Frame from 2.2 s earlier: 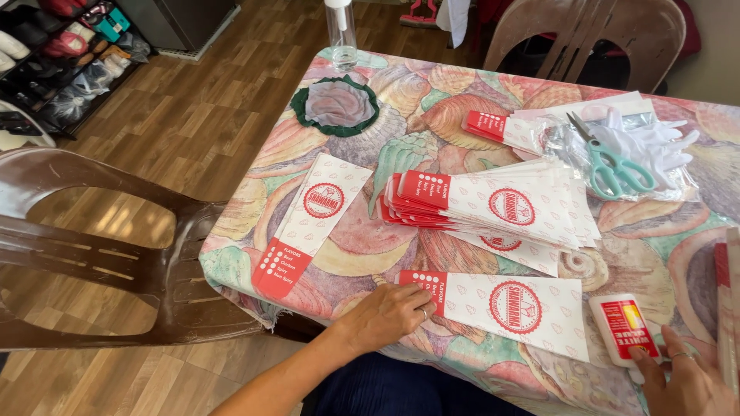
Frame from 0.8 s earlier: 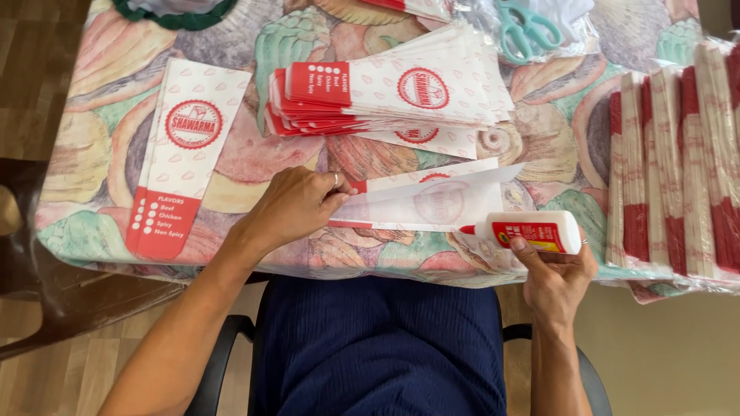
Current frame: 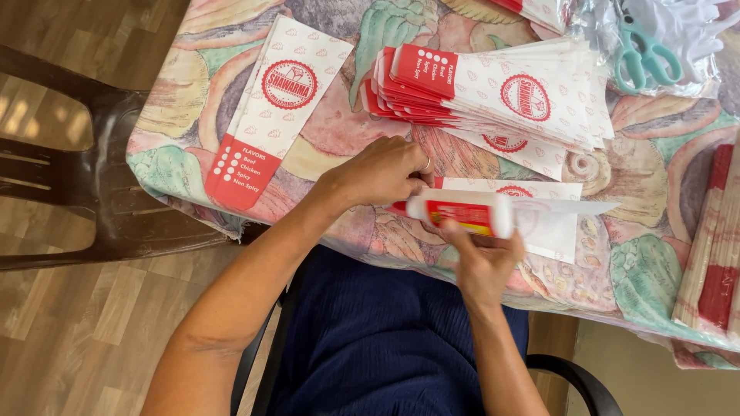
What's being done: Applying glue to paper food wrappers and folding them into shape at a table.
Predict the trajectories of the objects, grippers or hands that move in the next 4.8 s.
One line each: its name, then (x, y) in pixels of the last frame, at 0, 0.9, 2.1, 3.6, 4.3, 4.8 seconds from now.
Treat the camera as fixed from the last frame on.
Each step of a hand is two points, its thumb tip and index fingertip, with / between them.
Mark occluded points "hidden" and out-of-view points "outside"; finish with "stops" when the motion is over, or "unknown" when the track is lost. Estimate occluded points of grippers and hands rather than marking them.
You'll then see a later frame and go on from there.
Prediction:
white glue bottle with red tip: (460, 214) (638, 296) (462, 219) (584, 287) (650, 246) (650, 246)
red and white shawarma wrapper: (509, 210) (499, 206) (508, 202) (497, 205) (278, 82) (279, 113)
red and white shawarma wrapper: (502, 90) (502, 90) (502, 90) (502, 90) (502, 88) (502, 206)
left hand: (426, 189)/(422, 192) (415, 199)/(409, 201) (423, 191)/(419, 195) (413, 228)/(416, 222) (255, 125)/(235, 103) (420, 220)/(431, 208)
right hand: (438, 223)/(472, 204) (615, 291)/(653, 294) (442, 228)/(475, 214) (589, 292)/(580, 268) (533, 127)/(542, 103) (524, 245)/(526, 231)

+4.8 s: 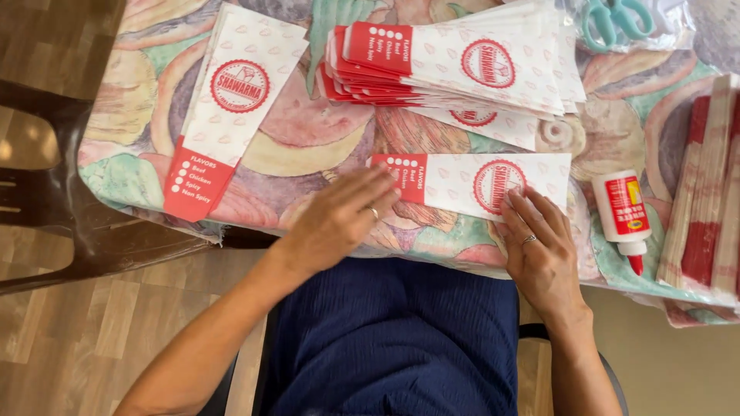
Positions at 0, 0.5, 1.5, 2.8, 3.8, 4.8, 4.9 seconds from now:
white glue bottle with red tip: (622, 211) (622, 211) (621, 246) (448, 199) (487, 255) (615, 209) (614, 195)
red and white shawarma wrapper: (474, 185) (478, 183) (480, 186) (478, 176) (478, 183) (479, 192) (474, 203)
left hand: (390, 208)/(400, 194) (404, 201)/(411, 195) (408, 173)/(405, 171) (408, 163)/(398, 169) (402, 209)/(411, 207) (438, 266)/(460, 205) (439, 258)/(450, 212)
right hand: (501, 223)/(501, 209) (526, 222)/(524, 219) (592, 244)/(628, 238) (432, 210)/(466, 191) (484, 254)/(500, 225) (613, 200)/(639, 181) (608, 192)/(656, 157)

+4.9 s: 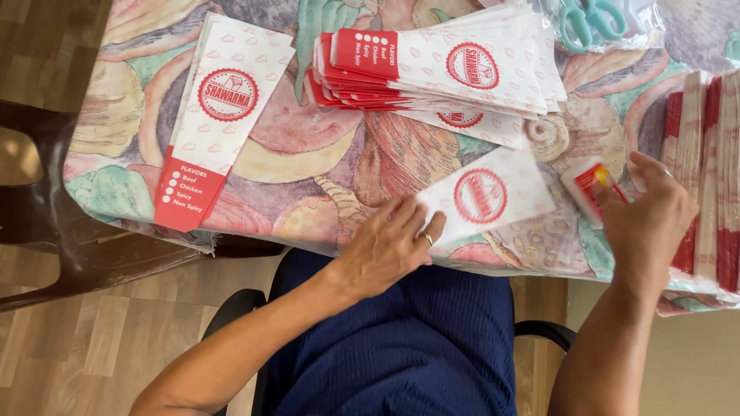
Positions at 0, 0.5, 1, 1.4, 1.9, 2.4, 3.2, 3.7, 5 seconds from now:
white glue bottle with red tip: (595, 191) (609, 194) (609, 194) (609, 194) (649, 214) (605, 227) (465, 208) (516, 199) (558, 243)
red and white shawarma wrapper: (462, 203) (217, 95) (228, 118) stops
red and white shawarma wrapper: (446, 62) (448, 68) (452, 183) (455, 183) (456, 183) (459, 180) (463, 173) (465, 175) (454, 182)
left hand: (430, 259)/(439, 214) (181, 134)/(151, 119) (392, 209)/(400, 200) (402, 209)/(398, 210) (394, 190)/(392, 199) (397, 176)/(394, 172) (392, 168)/(390, 171) (398, 180)/(398, 186) (356, 231)/(368, 206)
right hand: (591, 188)/(634, 153) (477, 103)/(474, 93) (500, 220)/(497, 214) (517, 217)/(513, 213) (610, 220)/(645, 202) (581, 227)/(630, 207) (440, 224)/(478, 207) (546, 205)/(548, 194) (579, 244)/(561, 212)

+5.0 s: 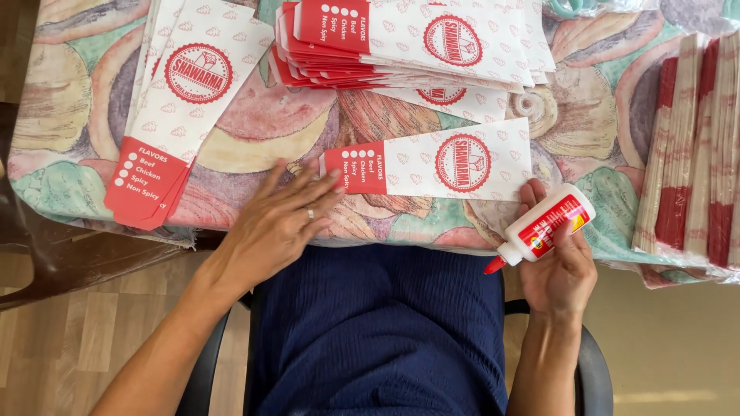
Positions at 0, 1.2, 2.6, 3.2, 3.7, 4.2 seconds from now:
white glue bottle with red tip: (546, 225) (591, 170) (572, 210) (583, 215) (506, 201) (385, 177)
red and white shawarma wrapper: (437, 164) (162, 109) stops
red and white shawarma wrapper: (424, 36) (434, 106) (446, 166) (441, 164) (440, 163) (456, 155)
left hand: (333, 220)/(345, 193) (194, 125)/(197, 115) (375, 164)/(366, 164) (370, 163)/(364, 162) (368, 158)/(363, 164) (368, 151)/(363, 160)
right hand: (568, 225)/(550, 192) (480, 141)/(464, 129) (549, 216)/(586, 197) (565, 216)/(598, 206) (489, 209)/(531, 188) (375, 189)/(402, 160)

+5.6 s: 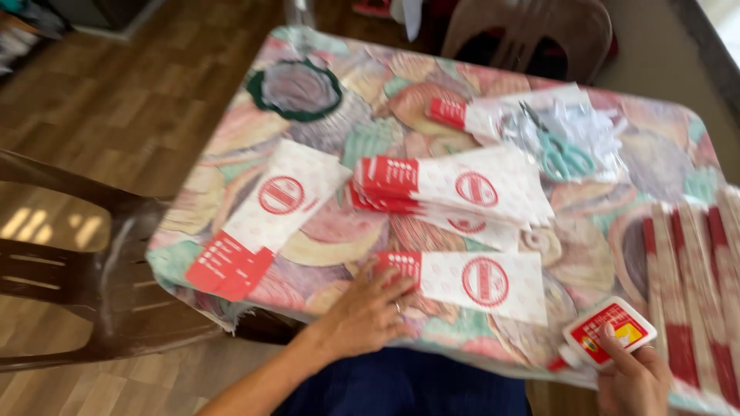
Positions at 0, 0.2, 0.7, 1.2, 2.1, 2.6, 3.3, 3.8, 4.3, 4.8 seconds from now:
white glue bottle with red tip: (605, 333) (585, 296) (591, 301) (591, 301) (607, 325) (596, 326) (475, 293) (434, 278) (591, 324) (485, 296)
red and white shawarma wrapper: (465, 280) (459, 288) (312, 194) (282, 201) stops
red and white shawarma wrapper: (456, 185) (456, 185) (459, 188) (453, 273) (457, 275) (455, 272) (450, 263) (457, 254) (457, 273) (453, 267)
left hand: (416, 333)/(414, 298) (406, 343)/(409, 303) (263, 241)/(259, 220) (360, 257)/(363, 252) (407, 271)/(404, 268) (404, 259)/(398, 267) (406, 254)/(397, 259) (407, 246)/(404, 255) (407, 267)/(399, 272) (408, 256)/(392, 262)
right hand: (604, 327)/(610, 330) (572, 294)/(609, 281) (485, 215)/(483, 208) (484, 306)/(486, 297) (592, 328)/(627, 316) (581, 327)/(618, 319) (460, 297)/(490, 286) (420, 282)/(459, 267) (583, 322)/(619, 338) (475, 299)/(505, 291)

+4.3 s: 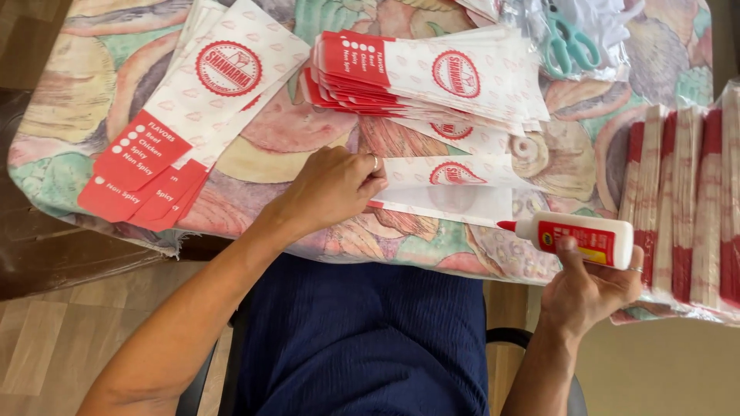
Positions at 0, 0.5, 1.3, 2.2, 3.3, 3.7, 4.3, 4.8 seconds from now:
white glue bottle with red tip: (576, 240) (472, 214) (566, 210) (566, 223) stops
red and white shawarma wrapper: (437, 188) (433, 182) (427, 186) (430, 189) (214, 107) (213, 105) (196, 111) (209, 42)
small stack of shawarma wrappers: (200, 109) (200, 109) (200, 109) (200, 109) (216, 116) (213, 113) (196, 118) (204, 48)
left hand: (380, 182)/(370, 188) (381, 170)/(362, 177) (399, 232)/(397, 203) (397, 277)/(402, 193) (177, 123)/(156, 99) (193, 109)/(166, 101) (179, 123)/(139, 94) (186, 69)/(165, 26)
right hand: (565, 237)/(600, 253) (458, 217)/(492, 209) (563, 196)/(582, 182) (469, 258)/(509, 212) (263, 167)/(262, 142) (217, 152)/(256, 113) (230, 157)/(255, 100) (422, 73)/(435, 42)

